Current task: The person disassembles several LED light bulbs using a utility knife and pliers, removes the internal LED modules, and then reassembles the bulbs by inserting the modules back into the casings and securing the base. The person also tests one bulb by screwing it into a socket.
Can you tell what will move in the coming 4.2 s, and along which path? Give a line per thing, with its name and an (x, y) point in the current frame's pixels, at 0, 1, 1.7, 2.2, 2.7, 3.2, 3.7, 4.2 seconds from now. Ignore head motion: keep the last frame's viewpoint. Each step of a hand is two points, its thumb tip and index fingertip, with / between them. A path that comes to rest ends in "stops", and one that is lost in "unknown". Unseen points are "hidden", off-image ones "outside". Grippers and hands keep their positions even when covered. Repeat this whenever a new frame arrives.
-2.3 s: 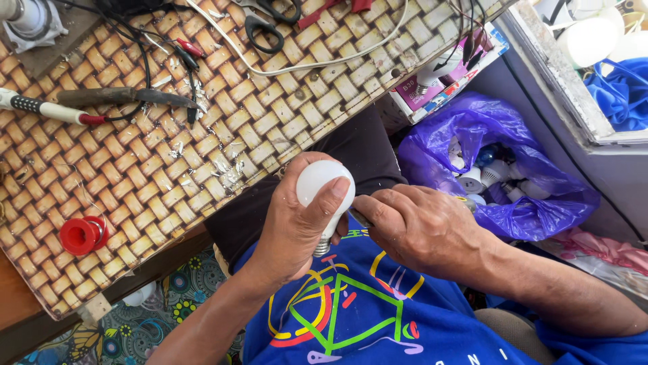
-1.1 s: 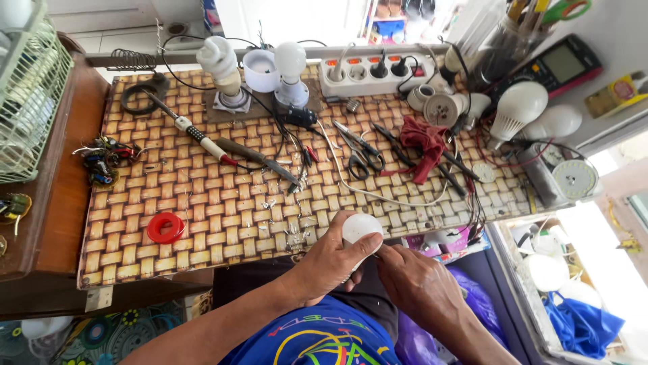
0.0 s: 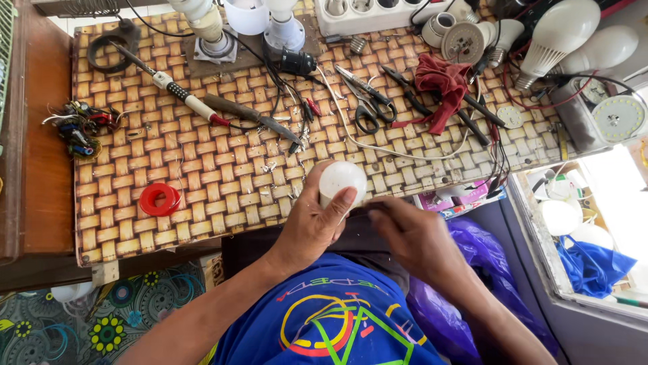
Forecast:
white LED bulb body with metal screw base: hidden (351, 229) (348, 232) (349, 233) (345, 234) (331, 223) (296, 201) (299, 190)
white plastic bulb dome: (342, 184) (398, 218) (395, 224) (394, 223) (389, 222) (358, 178) (340, 168) (341, 167)
scraper knife with yellow and black handle: (362, 208) (418, 245) (415, 251) (414, 251) (411, 252) (388, 175) (370, 156) (451, 146)
left hand: (351, 192)/(342, 169) (379, 254)/(367, 195) (378, 253)/(366, 209) (379, 255)/(364, 208) (376, 255)/(360, 212) (362, 243)/(345, 202) (328, 218)/(304, 180) (277, 192)/(291, 167)
right hand: (377, 220)/(373, 207) (424, 221)/(401, 193) (422, 224)/(397, 201) (423, 221)/(393, 203) (418, 219)/(388, 202) (354, 193)/(371, 160) (340, 174)/(360, 140) (386, 130)/(385, 116)

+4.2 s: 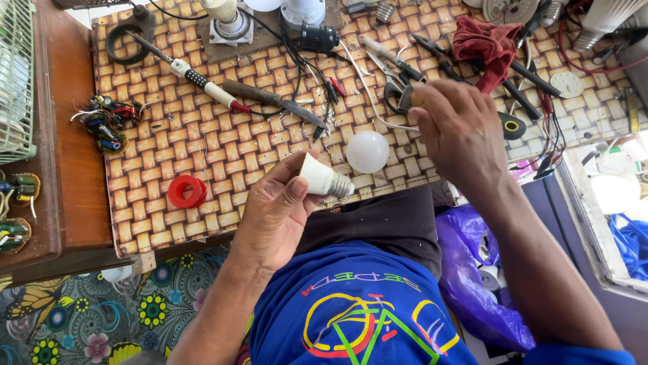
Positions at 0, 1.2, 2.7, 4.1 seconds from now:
white LED bulb body with metal screw base: (324, 179) (282, 109) (247, 56) outside
scraper knife with yellow and black handle: (491, 122) (472, 111) stops
left hand: (301, 184)/(314, 155) (282, 126)/(260, 84) (267, 70)/(228, 21) (452, 1)/outside
right hand: (417, 109)/(415, 93) (350, 40)/(346, 21) (304, 54)/(297, 19) outside

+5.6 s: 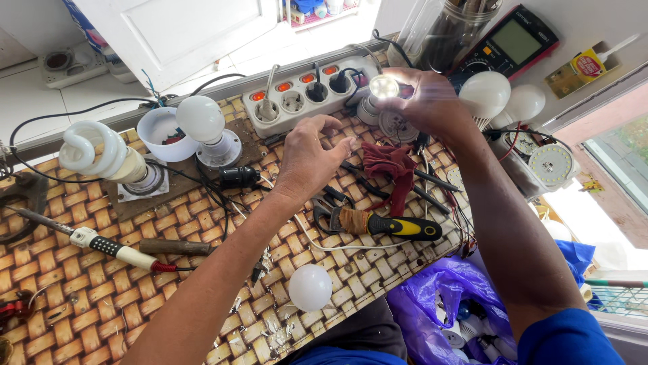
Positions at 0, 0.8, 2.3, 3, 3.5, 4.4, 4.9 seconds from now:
white LED bulb body with metal screw base: (384, 89) (384, 88) (384, 88) (306, 178) (303, 202) (303, 205) (307, 209)
red cloth: (391, 170) (391, 170) (391, 170) (391, 170) (402, 138) (378, 154) (378, 154)
black pincer pliers: (431, 188) (431, 188) (431, 188) (431, 188) (431, 188) (420, 166) (459, 139)
left hand: (354, 141)/(341, 127) (353, 144)/(341, 129) (358, 140)/(346, 126) (306, 172)/(313, 167) (308, 209)/(308, 180) (320, 221)/(309, 184) (321, 221)/(311, 192)
right hand: (374, 106)/(380, 72) (370, 103)/(389, 76) (379, 99)/(386, 69) (343, 211)/(339, 169) (394, 144)/(405, 125) (430, 183)/(430, 185) (454, 175)/(457, 170)

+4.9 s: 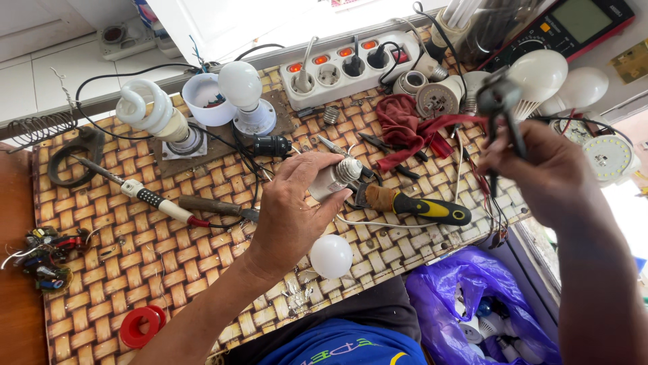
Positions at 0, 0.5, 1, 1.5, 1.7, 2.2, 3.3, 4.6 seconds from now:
white LED bulb body with metal screw base: (335, 177) (346, 196) (342, 203) (341, 205) (342, 207) (342, 207) (355, 203) (337, 198)
black pincer pliers: (501, 120) (402, 189) (389, 191) (387, 194) (387, 197) (381, 196) (371, 232) (371, 194)
left hand: (348, 191)/(340, 160) (366, 211)/(345, 175) (362, 202)/(339, 181) (368, 215)/(338, 183) (370, 218)/(341, 189) (374, 232)/(348, 182) (368, 210)/(345, 172) (352, 209)/(341, 181)
right hand: (491, 158)/(494, 152) (424, 212)/(398, 186) (406, 211)/(381, 185) (406, 217)/(378, 188) (404, 215)/(378, 190) (404, 220)/(386, 194) (370, 237)/(353, 239) (380, 217)/(369, 184)

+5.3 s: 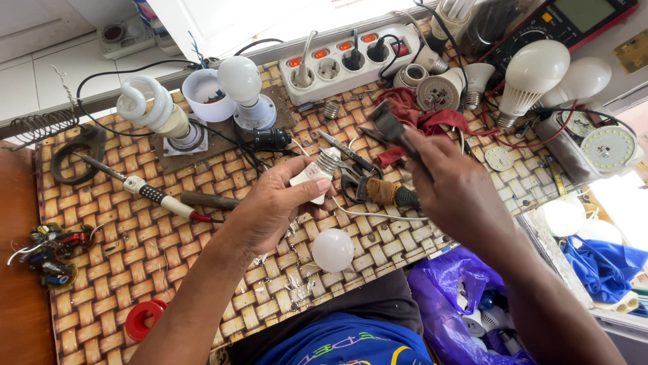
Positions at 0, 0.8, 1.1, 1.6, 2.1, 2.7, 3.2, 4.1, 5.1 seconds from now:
white LED bulb body with metal screw base: (316, 173) (308, 173) (294, 168) (265, 179) (247, 171) (223, 174) (229, 175) (248, 188) (233, 188)
scraper knife with yellow and black handle: (400, 196) (400, 196) (392, 193) (379, 189) (381, 165) (402, 174) stops
black pincer pliers: (401, 137) (431, 123) (445, 143) stops
small knife with brown handle: (215, 201) (215, 201) (215, 201) (215, 201) (215, 201) (235, 212) (224, 135) (209, 150) (158, 155)
left hand: (328, 183)/(330, 179) (328, 188)/(324, 168) (319, 181)/(308, 165) (288, 185)/(276, 172) (268, 173)/(264, 163) (242, 171)/(236, 160) (257, 176)/(235, 155) (278, 199)/(252, 184) (261, 195)/(235, 183)
right hand: (409, 167)/(405, 127) (391, 141)/(394, 111) (346, 165)/(346, 149) (358, 200)/(360, 174) (367, 173)/(362, 144) (271, 214)/(276, 199) (290, 108)/(295, 111) (274, 184)/(264, 169) (247, 182)/(229, 171)

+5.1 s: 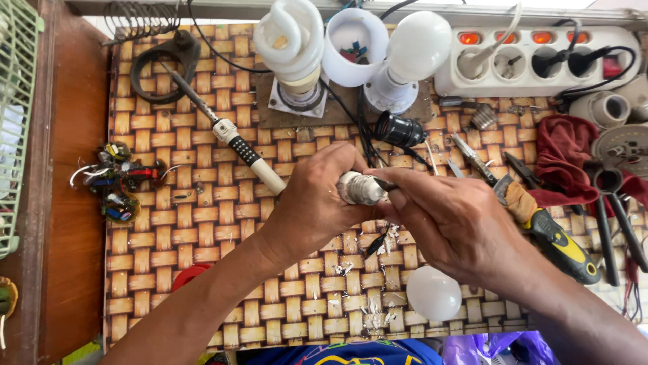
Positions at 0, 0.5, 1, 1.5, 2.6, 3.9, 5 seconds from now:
white LED bulb body with metal screw base: (359, 189) (363, 191) (365, 194) (363, 188) (368, 190) (372, 178) (364, 170)
small knife with brown handle: (390, 187) (427, 193) (413, 195) (422, 196) (429, 191) (425, 189) (390, 189)
left hand: (395, 213)/(362, 182) (398, 221)/(367, 182) (395, 219)/(366, 181) (394, 212)/(362, 177) (390, 216)/(374, 183) (370, 186)/(366, 158) (362, 181)/(356, 155)
right hand: (397, 200)/(372, 172) (405, 210)/(379, 172) (399, 208)/(377, 179) (399, 205)/(377, 172) (405, 198)/(387, 176) (404, 189)/(388, 172) (394, 188)/(377, 149)

